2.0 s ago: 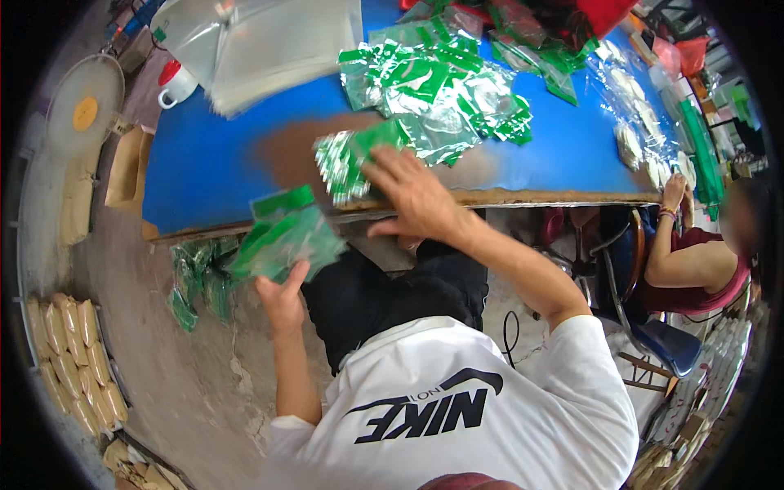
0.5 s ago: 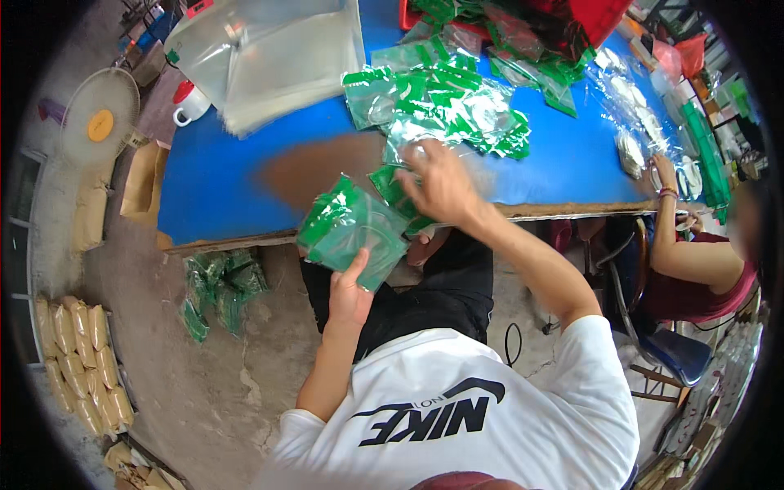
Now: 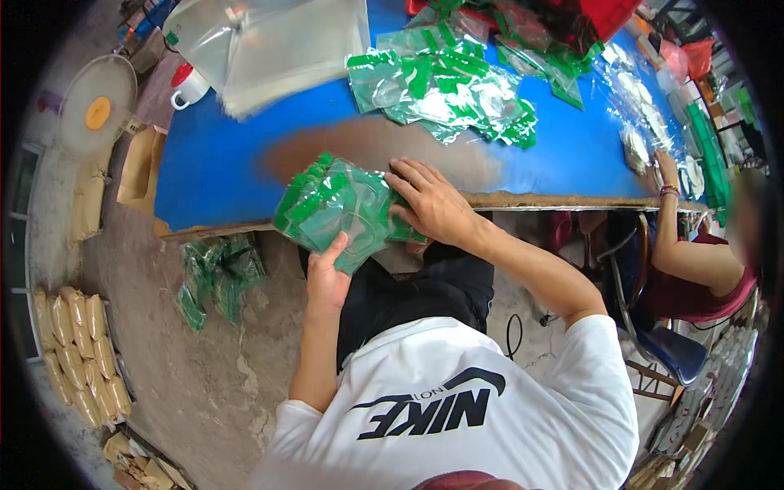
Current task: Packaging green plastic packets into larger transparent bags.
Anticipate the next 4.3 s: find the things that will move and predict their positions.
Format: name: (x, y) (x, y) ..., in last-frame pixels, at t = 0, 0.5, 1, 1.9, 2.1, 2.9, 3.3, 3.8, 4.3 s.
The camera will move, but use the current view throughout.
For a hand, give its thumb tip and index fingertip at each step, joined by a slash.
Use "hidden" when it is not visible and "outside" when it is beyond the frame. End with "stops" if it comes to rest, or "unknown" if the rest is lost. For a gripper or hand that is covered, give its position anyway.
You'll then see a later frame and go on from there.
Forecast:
stack of green plastic packets: (336, 213) (324, 215) (340, 223) (312, 232) (306, 230) (354, 216) (347, 229) stops
green and clear packet: (402, 214) (405, 195) (350, 229) hidden hidden hidden hidden hidden hidden
green and clear packet: hidden hidden hidden (369, 179) (379, 193) (384, 201) hidden hidden hidden
green and clear packet: hidden hidden hidden hidden hidden (441, 93) (462, 91) hidden hidden
left hand: (344, 233)/(341, 216) (333, 236)/(329, 214) (328, 226)/(348, 210) (314, 269)/(314, 241) (308, 260)/(323, 227) (347, 245)/(345, 221) (341, 265)/(353, 235) (319, 258)/(334, 236) (340, 261)/(343, 230)
right hand: (399, 206)/(389, 175) (399, 180)/(396, 171) (391, 225)/(365, 224) (393, 221)/(389, 176) (389, 198)/(389, 193) (424, 106)/(433, 97) (455, 112)/(460, 104) (520, 232)/(527, 207) (456, 137)/(457, 113)

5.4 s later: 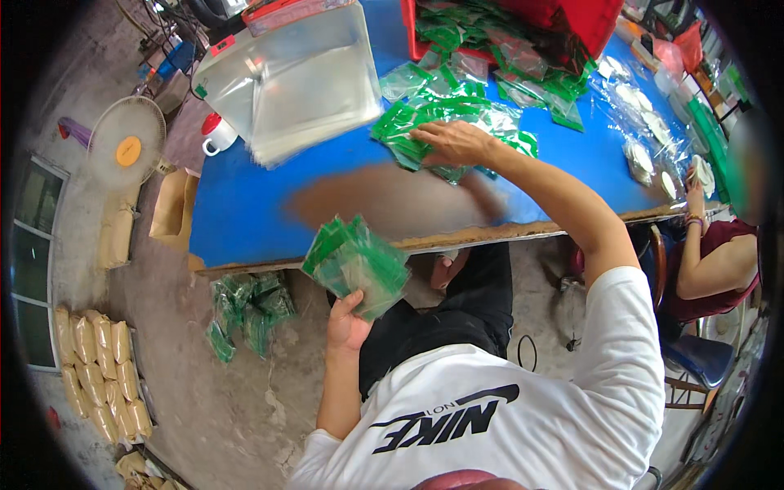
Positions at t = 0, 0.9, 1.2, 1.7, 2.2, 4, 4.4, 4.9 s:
stack of green plastic packets: (356, 266) (333, 261) (345, 271) (364, 252) (367, 260) (357, 263) (357, 269) (350, 271)
green and clear packet: (410, 137) (364, 234) hidden hidden hidden hidden hidden hidden
green and clear packet: hidden (411, 151) (396, 219) (388, 244) (384, 240) hidden hidden hidden
green and clear packet: hidden hidden hidden hidden (446, 152) (368, 216) (380, 202) (378, 194)
left hand: (357, 294)/(358, 269) (353, 298)/(333, 271) (342, 307)/(345, 281) (346, 271)/(363, 254) (363, 287)/(364, 265) (358, 298)/(361, 274) (356, 305)/(362, 278) (344, 305)/(350, 279)
right hand: (426, 154)/(414, 132) (413, 202)/(417, 158) (421, 252)/(405, 218) (379, 300)/(378, 252) (453, 186)/(455, 162) (419, 230)/(414, 219) (408, 222)/(410, 208) (398, 229)/(392, 211)

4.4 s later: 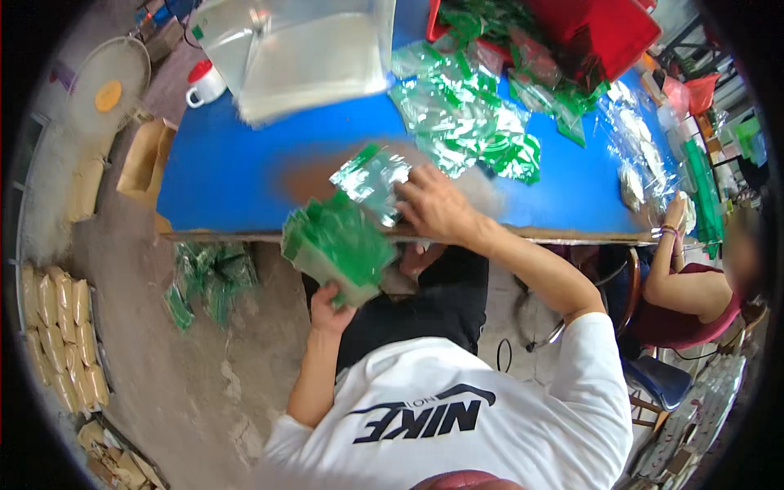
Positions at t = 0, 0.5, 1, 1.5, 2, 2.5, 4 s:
stack of green plastic packets: (337, 249) (329, 250) (334, 240) (341, 243) (340, 239) (328, 251) (333, 193)
green and clear packet: (372, 181) (372, 173) (360, 202) (364, 225) hidden hidden hidden
green and clear packet: hidden hidden (450, 152) (409, 157) (441, 153) hidden hidden
green and clear packet: hidden hidden hidden (442, 106) (442, 110) (431, 129) hidden
left hand: (332, 287)/(340, 258) (319, 286)/(327, 258) (328, 282)/(334, 251) (322, 286)/(334, 259) (328, 282)/(337, 248) (313, 282)/(331, 244) (306, 234)/(320, 207)
right hand: (399, 207)/(402, 193) (388, 214)/(384, 193) (389, 241)/(390, 228) (412, 195)/(432, 163) (458, 114)/(473, 106) (437, 135)/(434, 142) (418, 184)/(418, 142)

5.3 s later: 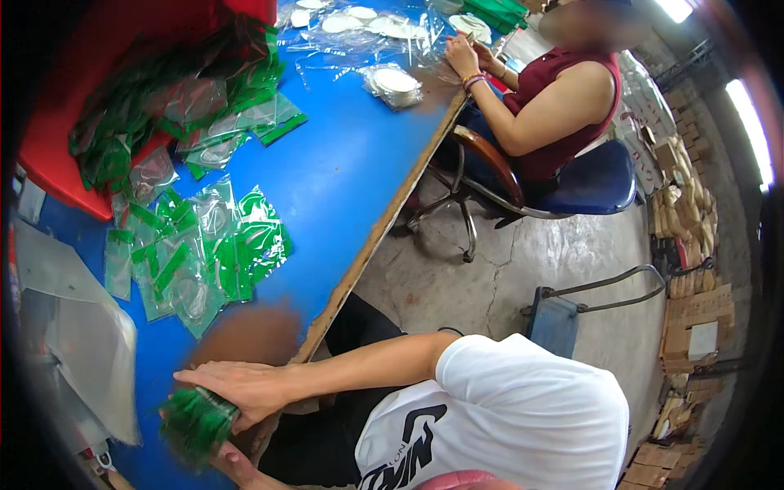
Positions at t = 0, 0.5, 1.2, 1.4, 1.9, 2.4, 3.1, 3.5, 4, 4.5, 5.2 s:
stack of green plastic packets: (198, 423) (199, 386) (197, 409) (197, 400) (192, 401) (190, 416) (192, 425) (198, 422) (194, 418) (194, 442) (190, 441)
left hand: (226, 461)/(177, 427) outside/(126, 471) (206, 464)/(154, 414) (162, 422)/(160, 390) (212, 411)/(179, 391) (175, 441)/(174, 394) (184, 422)/(187, 407) (187, 427)/(184, 403) (182, 423)/(181, 402) (186, 433)/(178, 409) (184, 430)/(174, 405)
right hand: (239, 424)/(181, 373) (232, 403)/(189, 334) (238, 417)/(175, 365) (236, 417)/(176, 366) (239, 420)/(183, 374) (203, 453)/(160, 378) (201, 373)/(188, 350) (205, 355)/(234, 360) outside (226, 409)/(230, 398) (224, 411)/(231, 400)

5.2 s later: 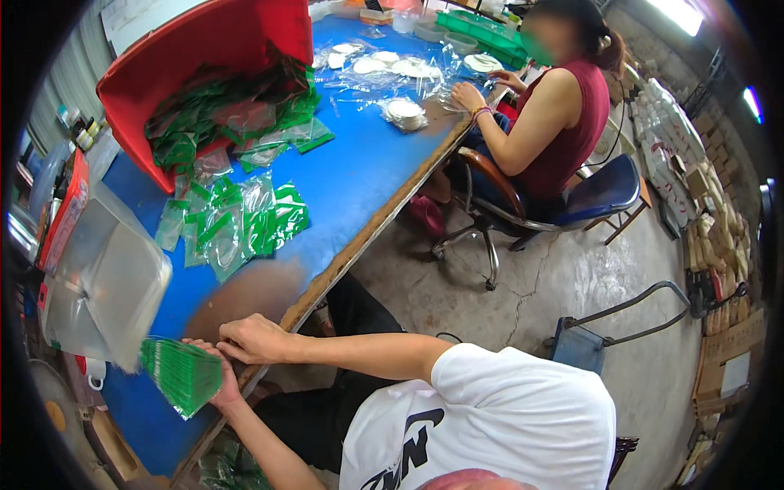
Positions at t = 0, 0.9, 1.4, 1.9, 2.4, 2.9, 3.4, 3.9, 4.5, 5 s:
stack of green plastic packets: (184, 374) (183, 385) (189, 361) (190, 357) (187, 359) stops
right hand: (222, 347)/(232, 342) (222, 355)/(228, 347) (211, 345)/(203, 325) (212, 337)/(203, 328) (219, 337)/(202, 339) (209, 348)/(201, 337) (217, 349)/(193, 355) (208, 360)/(196, 346) (212, 357)/(189, 358) (208, 361)/(195, 355)

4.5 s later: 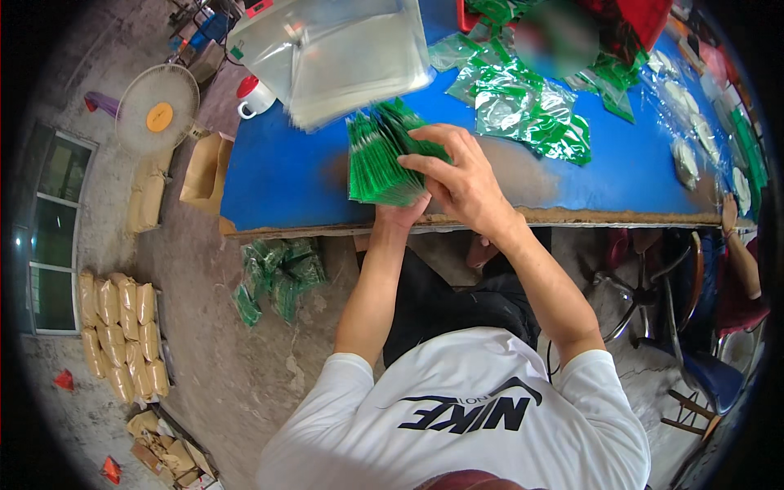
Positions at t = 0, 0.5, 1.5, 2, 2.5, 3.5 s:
right hand: (430, 178)/(414, 160) (425, 178)/(422, 163) (430, 186)/(417, 170) (418, 187)/(423, 169) (428, 193)/(403, 175) (418, 204)/(384, 185)

